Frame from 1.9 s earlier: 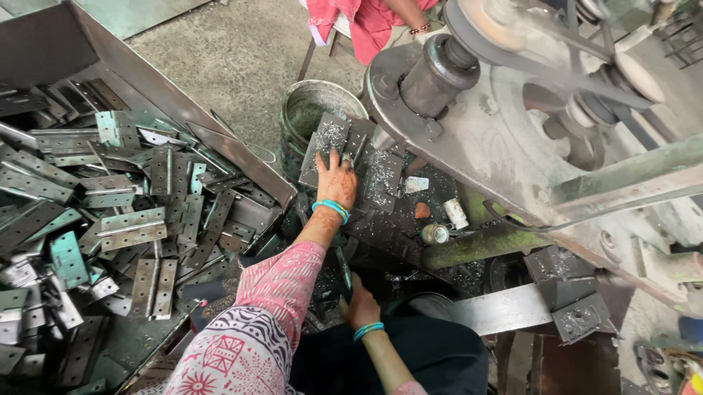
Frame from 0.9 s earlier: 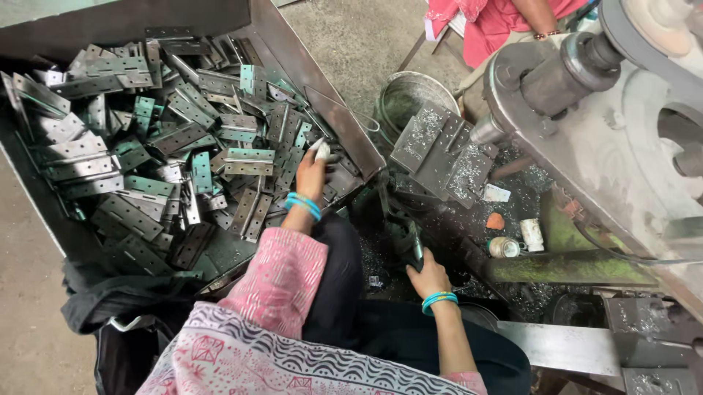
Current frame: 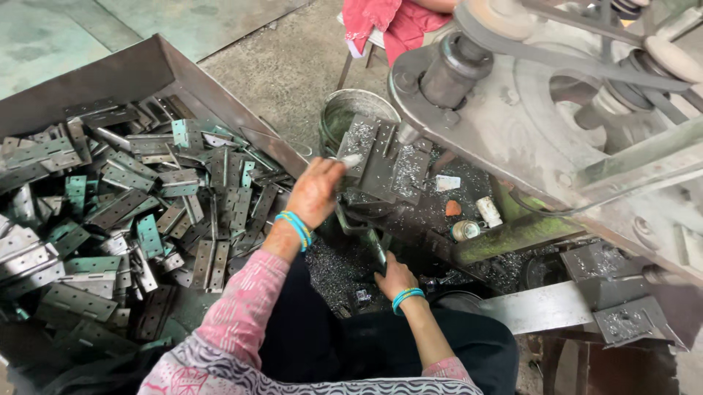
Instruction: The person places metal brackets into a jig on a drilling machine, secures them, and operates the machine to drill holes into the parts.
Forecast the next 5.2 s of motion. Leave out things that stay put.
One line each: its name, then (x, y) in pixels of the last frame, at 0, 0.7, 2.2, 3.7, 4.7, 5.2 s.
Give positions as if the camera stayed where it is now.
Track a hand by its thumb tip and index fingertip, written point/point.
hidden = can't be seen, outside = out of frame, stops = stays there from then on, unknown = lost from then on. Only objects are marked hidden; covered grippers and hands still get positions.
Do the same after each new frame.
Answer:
machine lever handle: (379, 250) (377, 247) (367, 266) (377, 253) (371, 244) (374, 250)
steel hinge: (338, 170) (380, 144) (376, 140) (381, 175) (371, 174) (374, 164)
left hand: (325, 191)/(347, 164) (374, 190)/(371, 179) (372, 177)/(371, 170) (366, 201)/(367, 190) (370, 189)/(367, 173) (371, 188)/(371, 181)
right hand: (376, 274)/(388, 254) (374, 275)/(386, 251) (362, 289)/(376, 263) (375, 280)/(388, 263) (379, 212)/(384, 196) (371, 285)/(388, 256)

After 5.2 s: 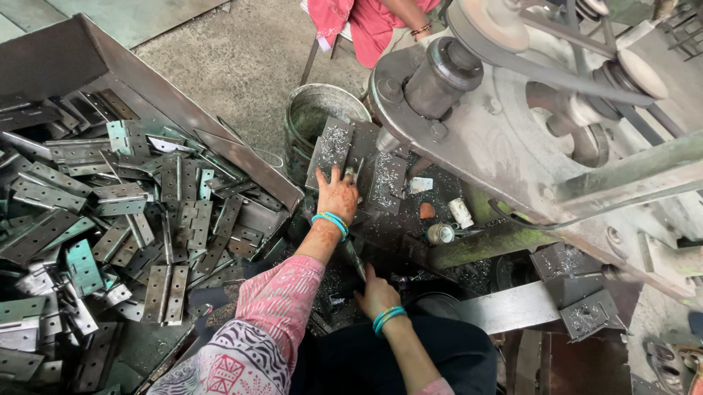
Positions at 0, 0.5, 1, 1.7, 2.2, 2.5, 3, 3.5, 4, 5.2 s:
steel hinge: (357, 173) (359, 168) (359, 170) (359, 163) (359, 163) (360, 162) (358, 162) (359, 159) (359, 151) (361, 140)
left hand: (350, 196)/(350, 186) (351, 193)/(350, 187) (352, 194)/(350, 185) (353, 192)/(351, 186) (352, 189)/(350, 184) (353, 189)/(351, 183) (351, 189)/(350, 184) (350, 184)/(349, 181) (352, 184)/(350, 177) (359, 180)/(355, 168)
right hand: (354, 298)/(369, 265) (358, 285)/(370, 269) (356, 288)/(367, 270) (357, 286)/(368, 265) (354, 293)/(365, 268) (356, 289)/(366, 266) (356, 286)/(368, 274) (350, 291)/(362, 278) (347, 294)/(357, 277) (347, 295)/(358, 274)

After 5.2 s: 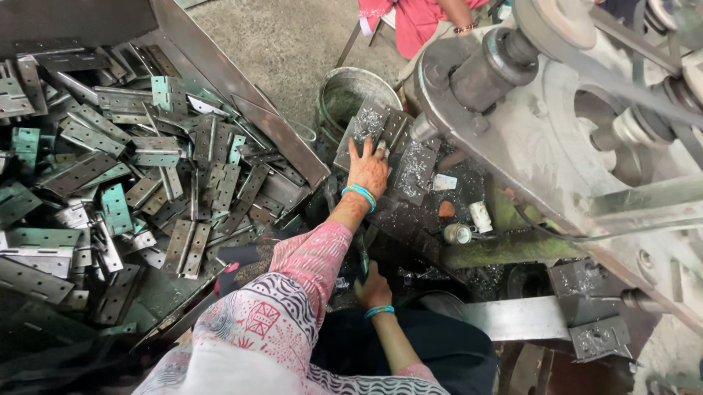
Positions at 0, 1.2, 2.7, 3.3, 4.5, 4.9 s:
machine lever handle: (361, 259) (376, 245) (394, 263) stops
steel hinge: hidden hidden hidden (168, 227) (348, 176) (388, 173)
left hand: (385, 173)/(383, 161) (196, 253)/(181, 235) (199, 268)/(183, 236) (163, 233)/(141, 201) (330, 178)/(335, 148) (373, 171)/(370, 146)
right hand: (356, 285)/(369, 266) (373, 270)/(385, 260) outside outside (378, 332)/(368, 327) (402, 323)/(396, 316)

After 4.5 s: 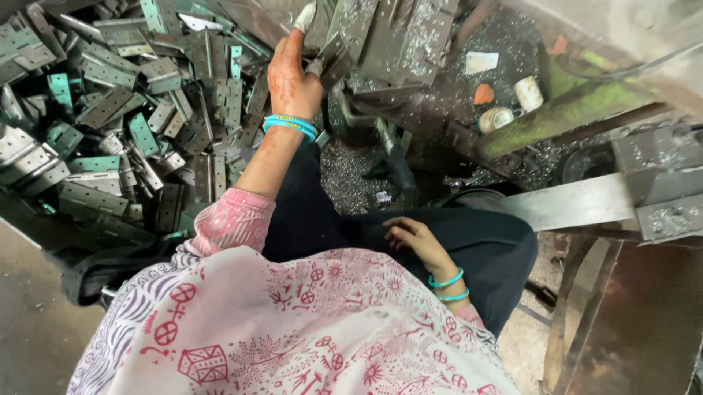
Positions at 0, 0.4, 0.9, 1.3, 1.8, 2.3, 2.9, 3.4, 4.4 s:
machine lever handle: (390, 148) (390, 148) (390, 148) (390, 148) (390, 148) (392, 169) (388, 173) (389, 163) (385, 175)
steel hinge: (327, 60) (388, 55) (402, 41) (398, 39) (402, 35) (403, 28) (401, 18) (399, 31) (401, 21)
left hand: (308, 67)/(301, 25) (370, 56)/(362, 24) (383, 86)/(388, 70) (383, 96)/(394, 77) (382, 91)/(381, 78) (386, 89)/(385, 80) (387, 75)/(386, 66) (388, 69)/(387, 62) (391, 60)/(388, 46)
right hand: (394, 231)/(386, 227) (423, 222)/(418, 216) (442, 271)/(428, 249) (347, 271)/(326, 251) (378, 208)/(368, 187) (389, 200)/(406, 173) (384, 199)/(400, 174) (389, 193)/(404, 169) (382, 200)/(396, 177)

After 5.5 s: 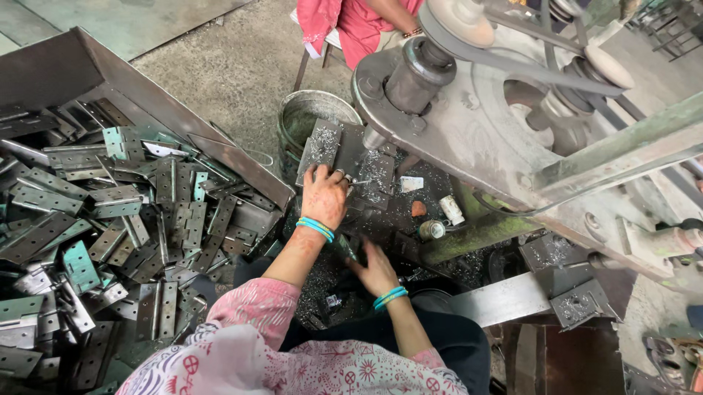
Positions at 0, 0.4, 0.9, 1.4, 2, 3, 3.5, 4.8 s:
machine lever handle: (345, 248) (346, 242) (346, 242) (344, 263) (347, 260) (343, 267) (345, 261) (352, 253)
steel hinge: (354, 182) (376, 181) (345, 171) (343, 164) (348, 156) (345, 145) (345, 143) (172, 179)
left hand: (338, 198)/(341, 188) (335, 185)/(337, 166) (338, 198)/(337, 189) (339, 196)/(338, 189) (342, 184)/(340, 178) (340, 178)/(338, 173) (342, 181)/(339, 174) (200, 221)/(194, 211)
right hand: (349, 258)/(365, 229) (379, 196)/(387, 188) (353, 239)/(362, 215) (343, 294)/(354, 266) (347, 284)/(357, 258) (341, 290)/(352, 265) (347, 286)/(356, 260) (352, 276)/(361, 254)

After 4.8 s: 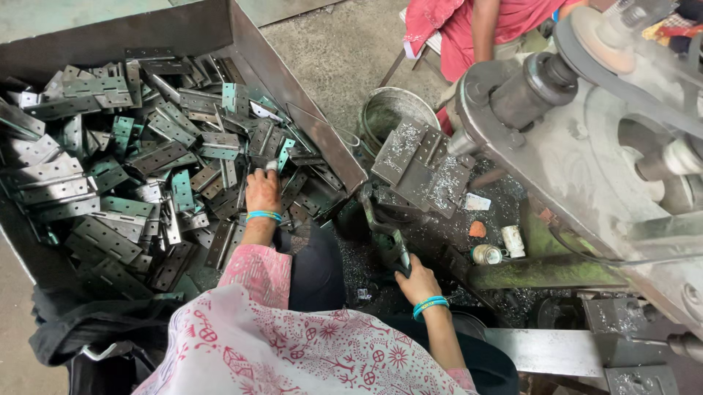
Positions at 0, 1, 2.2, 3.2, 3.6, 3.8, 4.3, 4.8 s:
machine lever handle: (401, 251) (401, 246) (388, 264) (397, 248) (388, 263) (394, 249) (399, 245) (399, 242)
steel hinge: (267, 187) (434, 151) (430, 137) (426, 147) (430, 141) (426, 144) (415, 178) (426, 185)
left hand: (273, 182)/(270, 171) (408, 198)/(406, 184) (411, 180)/(410, 175) (412, 177)/(411, 169) (417, 171)/(416, 161) (414, 172)/(413, 163) (398, 207)/(398, 200) (411, 194)/(415, 186)
right hand: (396, 273)/(409, 255) (394, 271)/(408, 255) (380, 283)/(397, 264) (393, 273)/(408, 251) (380, 285)/(397, 265) (390, 276)/(405, 257) (394, 268)/(406, 253) (404, 250)/(426, 228)

